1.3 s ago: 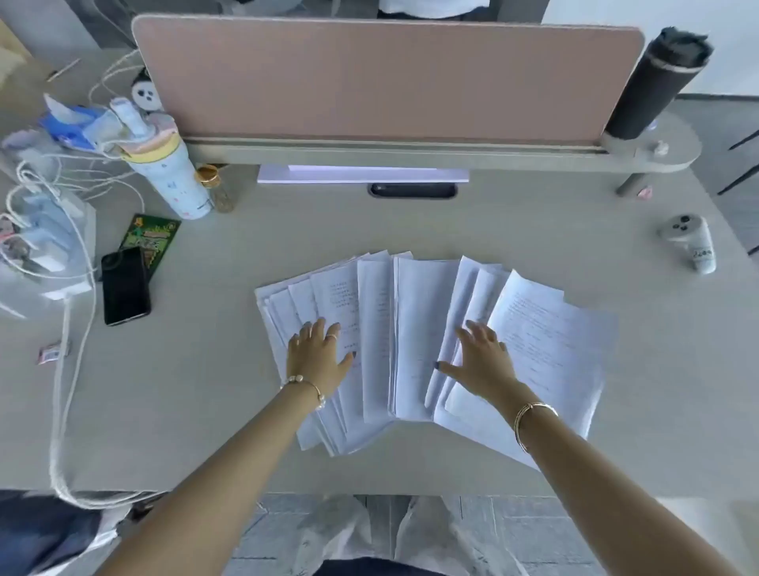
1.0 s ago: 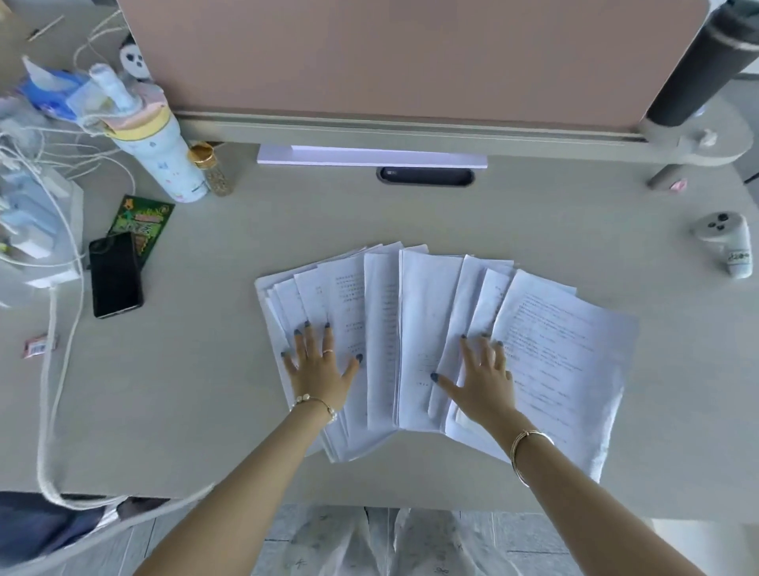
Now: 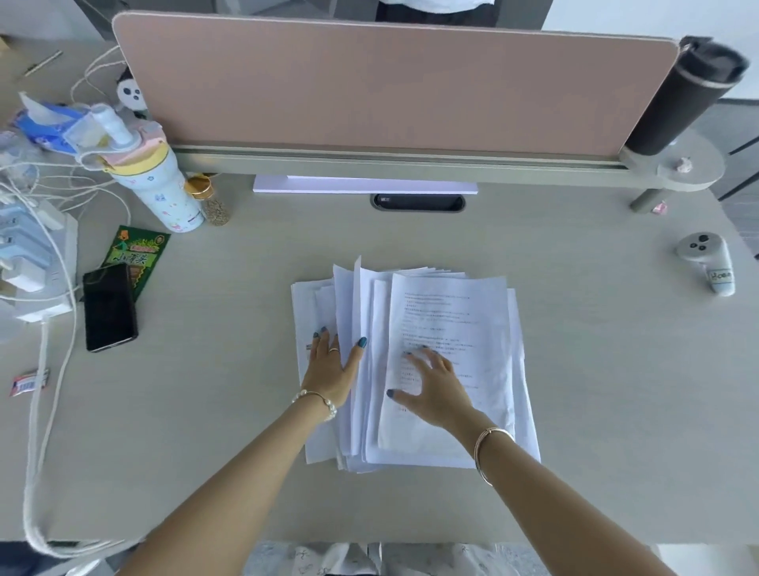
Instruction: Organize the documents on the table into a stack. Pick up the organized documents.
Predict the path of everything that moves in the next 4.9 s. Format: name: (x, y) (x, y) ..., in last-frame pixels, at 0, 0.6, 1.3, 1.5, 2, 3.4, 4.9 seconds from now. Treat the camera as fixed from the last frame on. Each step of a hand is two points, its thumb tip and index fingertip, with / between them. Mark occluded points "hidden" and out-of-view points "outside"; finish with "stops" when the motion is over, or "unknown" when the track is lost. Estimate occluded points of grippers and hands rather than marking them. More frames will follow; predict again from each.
stack of printed white papers: (413, 368) (422, 373) (424, 367) (426, 372) (425, 344) (439, 334) (480, 357)
left hand: (364, 342)/(335, 326) (354, 345)/(295, 343) (400, 349)/(354, 334) (395, 352)/(350, 338) (397, 329)/(369, 326) (410, 346)/(394, 326) (448, 389)/(439, 378)
right hand: (391, 388)/(409, 348) (472, 363)/(514, 333) (453, 358)/(478, 340) (464, 356)/(477, 345) (467, 352)/(464, 341) (466, 360)/(485, 357) (510, 403)/(518, 410)

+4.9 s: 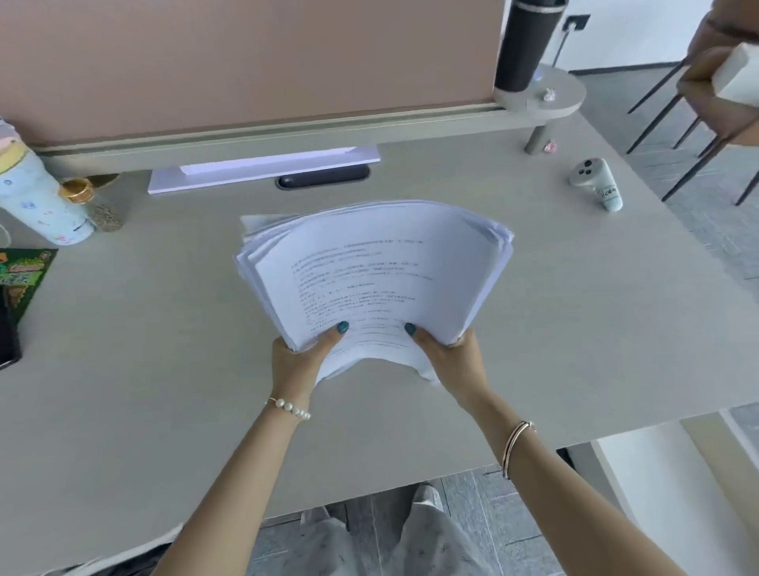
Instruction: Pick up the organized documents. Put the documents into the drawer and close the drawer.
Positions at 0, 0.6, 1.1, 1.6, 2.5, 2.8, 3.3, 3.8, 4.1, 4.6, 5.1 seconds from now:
stack of printed white papers: (376, 291) (382, 326) (701, 467) outside outside outside outside outside outside hidden hidden
light grey drawer: (682, 499) (682, 499) (682, 499) (682, 499) (682, 499) (682, 499) (667, 491) (661, 476) (652, 455) (636, 415) (642, 413)
left hand: (348, 328)/(334, 317) (358, 369)/(352, 366) (598, 432)/(596, 409) (691, 456)/(674, 406) (675, 426)/(689, 398) (675, 421)/(687, 397) (674, 410)/(688, 399) (676, 404)/(684, 394) (681, 408)/(685, 396) (685, 409)/(684, 396) (677, 413)/(682, 393)
right hand: (408, 327)/(426, 338) (428, 365)/(428, 358) (702, 442)/(703, 436) outside outside outside (730, 500)/outside (707, 536)/outside (667, 504)/(741, 468) (612, 431)/(679, 415) (639, 435)/(673, 418)

